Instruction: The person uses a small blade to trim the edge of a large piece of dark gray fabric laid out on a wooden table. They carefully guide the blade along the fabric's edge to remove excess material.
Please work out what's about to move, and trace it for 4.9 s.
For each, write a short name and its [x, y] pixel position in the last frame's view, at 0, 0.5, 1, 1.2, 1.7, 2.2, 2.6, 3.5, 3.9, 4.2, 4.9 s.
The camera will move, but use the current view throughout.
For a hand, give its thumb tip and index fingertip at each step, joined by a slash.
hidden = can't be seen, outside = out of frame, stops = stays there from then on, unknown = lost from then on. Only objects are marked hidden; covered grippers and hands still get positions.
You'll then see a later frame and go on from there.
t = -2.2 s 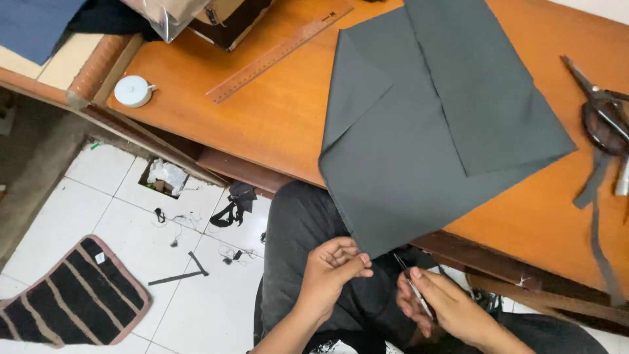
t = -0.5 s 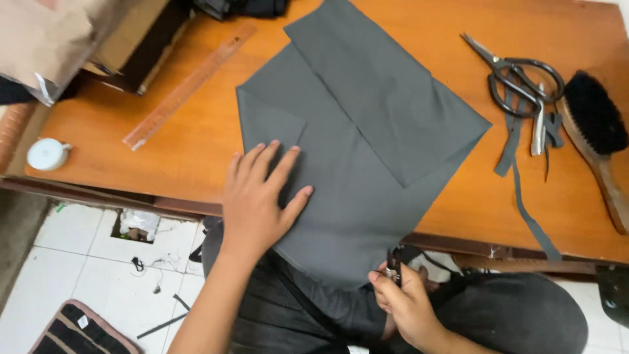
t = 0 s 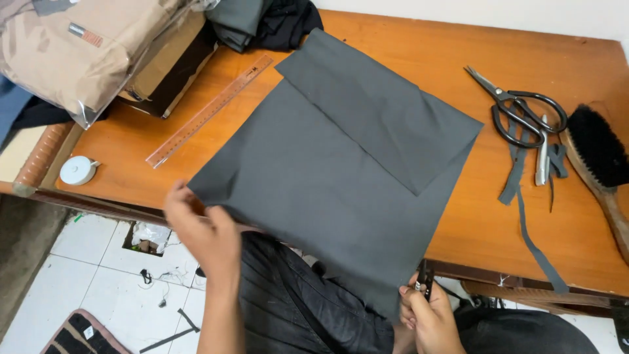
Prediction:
large dark gray fabric: [339, 162] [346, 163] [390, 134] [386, 129] [394, 137] [388, 146] [385, 156] [382, 163] stops
small metal thread snips: [424, 283] [401, 286] [414, 267] [389, 296] [385, 304] [397, 323] [393, 326] [382, 324] [380, 322] [380, 323] [381, 317]
left hand: [208, 213]/[193, 190] [415, 181]/[411, 134] [461, 155]/[473, 109] [395, 178]/[391, 180] [368, 269]/[363, 256] [356, 282]/[358, 285] [358, 294]/[362, 296] [359, 299]/[361, 301] [359, 299]/[360, 300] [358, 298]/[360, 300] [352, 292]/[357, 291]
right hand: [404, 286]/[410, 289] [382, 282]/[388, 297] [393, 260]/[380, 267] [387, 280]/[376, 296] [387, 291]/[380, 318] [396, 303]/[383, 329] [390, 310]/[396, 343] [380, 306]/[387, 343] [381, 308]/[387, 343] [380, 309]/[386, 343] [381, 303]/[388, 340]

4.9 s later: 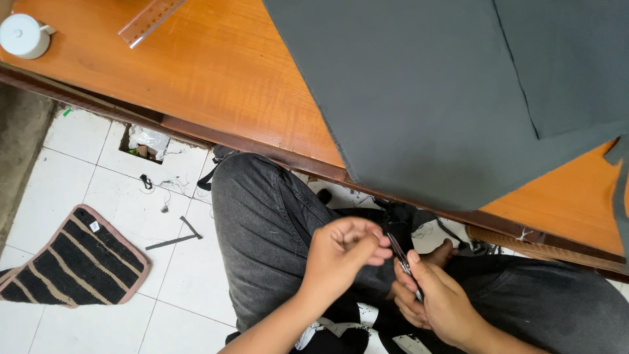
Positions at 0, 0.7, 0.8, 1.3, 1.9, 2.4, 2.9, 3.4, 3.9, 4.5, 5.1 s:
left hand: [379, 236]/[384, 235] [384, 208]/[388, 203] [385, 209]/[388, 205] [385, 250]/[390, 248] [379, 246]/[385, 245] [380, 250]/[387, 253] [373, 252]/[384, 248] [384, 249]/[389, 248] [385, 250]/[385, 247] stops

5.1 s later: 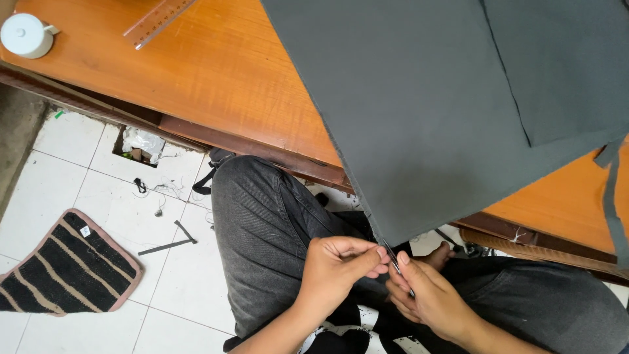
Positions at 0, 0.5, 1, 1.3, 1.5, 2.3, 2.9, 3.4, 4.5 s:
left hand: [385, 252]/[388, 249] [386, 252]/[389, 249] [384, 254]/[385, 253] [381, 243]/[378, 234] [378, 240]/[379, 239] [377, 241]/[381, 243] [377, 242]/[381, 242] [376, 245]/[378, 246] [374, 248]/[377, 250]

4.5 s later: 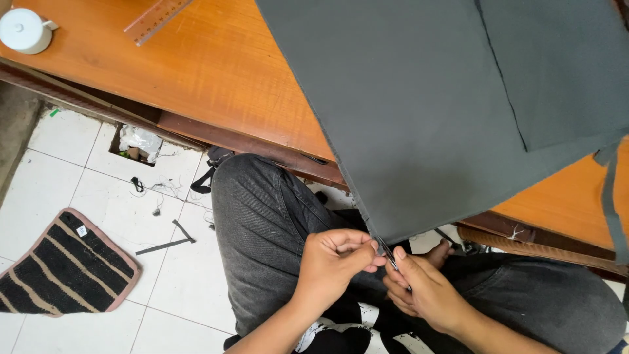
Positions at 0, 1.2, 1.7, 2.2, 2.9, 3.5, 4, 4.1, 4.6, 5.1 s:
large dark gray fabric: [449, 82] [450, 82] [450, 83] [454, 78] [451, 51] [457, 58] [460, 63] [460, 62] [457, 65] [454, 66]
small metal thread snips: [394, 264] [399, 264] [463, 235] [524, 246] [605, 151] [445, 254] [434, 250] [433, 249] [424, 241] [421, 243]
left hand: [377, 246]/[380, 247] [372, 249]/[375, 249] [360, 230]/[367, 205] [376, 213]/[370, 212] [411, 208]/[407, 222] [409, 225]/[412, 227] [408, 227]/[409, 225] [407, 226]/[409, 225] stops
right hand: [396, 249]/[401, 286] [406, 249]/[404, 287] [424, 226]/[445, 243] [499, 221]/[505, 256] [590, 140]/[578, 139] [447, 240]/[439, 267] [435, 236]/[431, 269] [433, 235]/[431, 267] [426, 232]/[436, 269] [423, 233]/[433, 265]

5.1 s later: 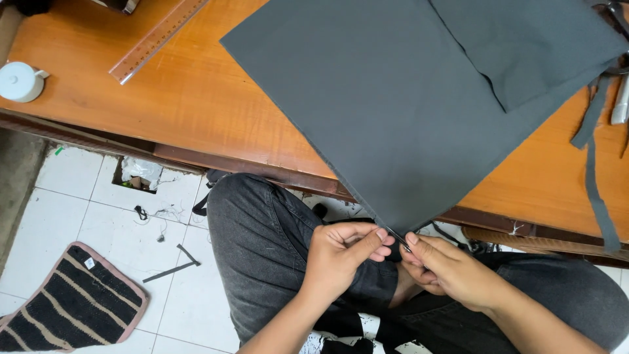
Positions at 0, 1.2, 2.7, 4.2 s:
small metal thread snips: [407, 247] [405, 248] [401, 247] [393, 243]
right hand: [407, 237]/[421, 268] [402, 231]/[417, 266] [398, 231]/[413, 266] [389, 224]/[406, 259]

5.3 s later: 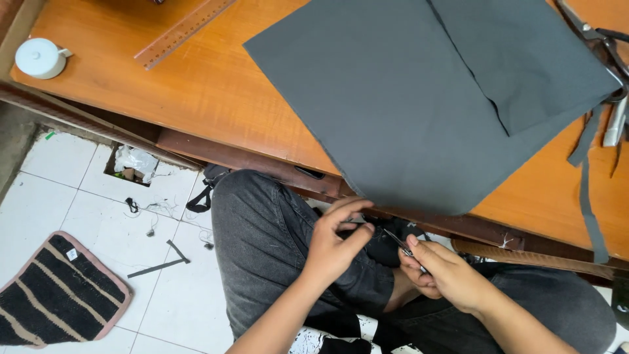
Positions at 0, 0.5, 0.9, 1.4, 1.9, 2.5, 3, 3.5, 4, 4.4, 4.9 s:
small metal thread snips: [410, 255] [416, 252] [406, 255] [398, 249] [394, 245] [392, 244] [393, 245] [392, 246] [392, 245] [391, 245] [402, 250]
left hand: [370, 227]/[374, 205] [378, 228]/[383, 231] [378, 230]/[382, 231] [375, 231]/[383, 233] [374, 232]/[382, 234] [373, 232]/[382, 235] [372, 235]/[381, 236] [371, 236]/[380, 237] [372, 236]/[381, 237] [368, 239]/[375, 245] [366, 221]/[363, 203]
right hand: [407, 235]/[420, 269] [417, 233]/[425, 268] [404, 236]/[415, 271] [397, 229]/[406, 265] [392, 224]/[402, 261] [391, 224]/[402, 259] [392, 226]/[403, 261] [392, 229]/[403, 262] [392, 228]/[402, 262] [391, 227]/[402, 262] [401, 232]/[411, 267]

